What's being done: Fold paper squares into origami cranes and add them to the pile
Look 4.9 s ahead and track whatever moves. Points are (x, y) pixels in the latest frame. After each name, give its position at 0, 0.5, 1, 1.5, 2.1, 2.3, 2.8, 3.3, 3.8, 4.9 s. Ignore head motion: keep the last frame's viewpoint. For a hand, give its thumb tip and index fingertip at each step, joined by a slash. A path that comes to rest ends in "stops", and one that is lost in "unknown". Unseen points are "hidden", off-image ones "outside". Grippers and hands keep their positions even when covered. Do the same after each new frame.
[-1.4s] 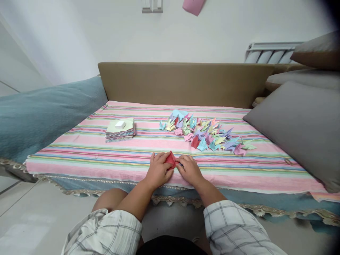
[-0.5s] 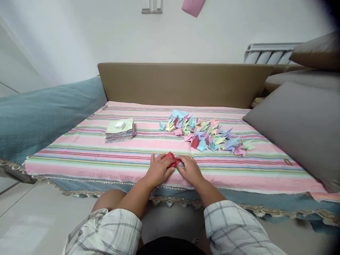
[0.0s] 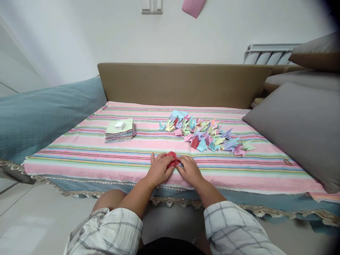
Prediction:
left hand: (173, 167)/(176, 161) (175, 166)/(179, 162) (177, 168)/(179, 165) (176, 166)/(177, 162) (179, 169)/(182, 163) (178, 169)/(176, 164) (174, 164)/(174, 166) (173, 166)/(172, 167) (174, 167)/(173, 167) (168, 168)/(167, 165)
right hand: (177, 165)/(174, 159) (181, 165)/(177, 154) (178, 161)/(178, 154) (178, 160)/(178, 157) (183, 155)/(180, 153) (183, 155)/(180, 154) (183, 155)/(180, 153) (176, 166)/(178, 153) (178, 167)/(174, 163) (176, 166)/(175, 165)

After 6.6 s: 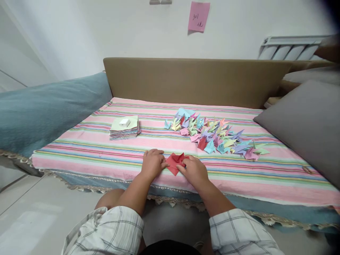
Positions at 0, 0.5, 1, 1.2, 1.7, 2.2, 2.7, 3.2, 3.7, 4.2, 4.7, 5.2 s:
left hand: (168, 163)/(164, 164) (174, 178)/(182, 170) (178, 178)/(183, 167) (179, 178)/(183, 167) (179, 180)/(184, 168) (180, 181)/(184, 168) (181, 182)/(187, 168) stops
right hand: (179, 165)/(183, 167) (179, 165)/(183, 167) (187, 162)/(188, 166) (188, 161)/(192, 166) (189, 163)/(191, 167) (190, 163)/(191, 167) (191, 165)/(190, 168) (197, 168)/(194, 163) (189, 164)/(196, 168) (189, 163)/(194, 167) (189, 164)/(192, 168) (189, 163)/(192, 165)

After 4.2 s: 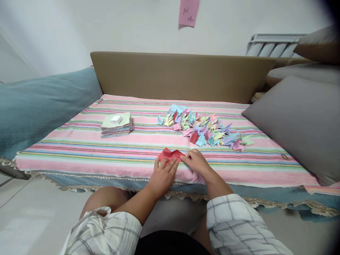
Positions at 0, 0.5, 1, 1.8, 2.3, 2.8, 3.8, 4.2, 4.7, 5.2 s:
left hand: (175, 175)/(180, 161) (175, 175)/(180, 161) (174, 175)/(180, 161) (173, 177)/(177, 162) (172, 173)/(175, 168) (166, 155)/(164, 155) (173, 160)/(175, 155) stops
right hand: (182, 157)/(186, 161) (182, 158)/(185, 162) (181, 157)/(184, 158) (177, 157)/(174, 157) (176, 158)/(172, 156) (173, 159)/(170, 157) (174, 158)/(173, 158) (182, 156)/(181, 155) stops

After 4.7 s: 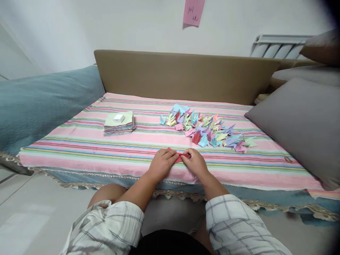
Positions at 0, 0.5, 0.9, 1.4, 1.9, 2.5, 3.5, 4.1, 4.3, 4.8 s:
red origami paper: (177, 158) (178, 158) (177, 158) (176, 157) (176, 157) (176, 157) (177, 157) (176, 156) (173, 159) (169, 158)
left hand: (176, 160)/(179, 155) (176, 160)/(178, 156) (176, 160)/(179, 156) (174, 160)/(176, 156) (173, 160)/(177, 154) (172, 160)/(176, 154) (172, 160)/(176, 154) (172, 160)/(176, 155) (172, 160)/(174, 154) (165, 156)/(166, 158)
right hand: (183, 156)/(184, 155) (184, 156)/(182, 154) (185, 156)/(183, 156) (186, 156)/(182, 156) (183, 156)/(180, 155) (183, 157)/(179, 156) (194, 158)/(187, 155) (189, 157)/(182, 152) (177, 163)/(171, 152) (175, 159)/(170, 153)

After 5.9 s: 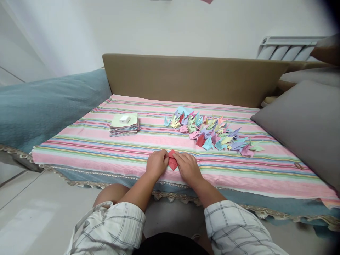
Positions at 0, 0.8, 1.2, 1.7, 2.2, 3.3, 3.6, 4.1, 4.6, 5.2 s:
left hand: (167, 158)/(168, 158) (167, 157)/(169, 156) (166, 158)/(170, 157) (167, 157)/(170, 155) (167, 160)/(170, 161) (166, 159)/(167, 160) (165, 159)/(167, 158) (165, 159)/(170, 159) (158, 159)/(161, 160) (175, 175)/(181, 161)
right hand: (178, 162)/(173, 155) (178, 163)/(173, 156) (178, 162)/(173, 156) (178, 162)/(173, 156) (181, 154)/(179, 155) (178, 158)/(175, 158) (177, 161)/(173, 157) (177, 162)/(173, 158) (176, 161)/(172, 158) (184, 157)/(179, 155)

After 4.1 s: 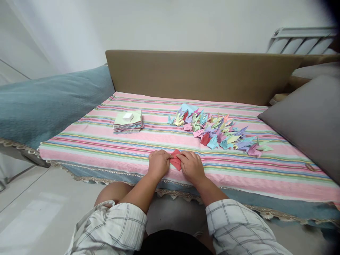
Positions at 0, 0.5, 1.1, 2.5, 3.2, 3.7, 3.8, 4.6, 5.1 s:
left hand: (168, 157)/(173, 158) (161, 157)/(165, 158) (179, 173)/(185, 159) (181, 176)/(188, 159) (181, 175)/(189, 158) (181, 175)/(191, 158) stops
right hand: (181, 160)/(176, 156) (180, 160)/(176, 156) (188, 156)/(183, 154) (193, 153)/(193, 157) (194, 151)/(191, 155) (193, 153)/(192, 157) (193, 153)/(192, 158) (195, 151)/(192, 154) (193, 154)/(195, 158)

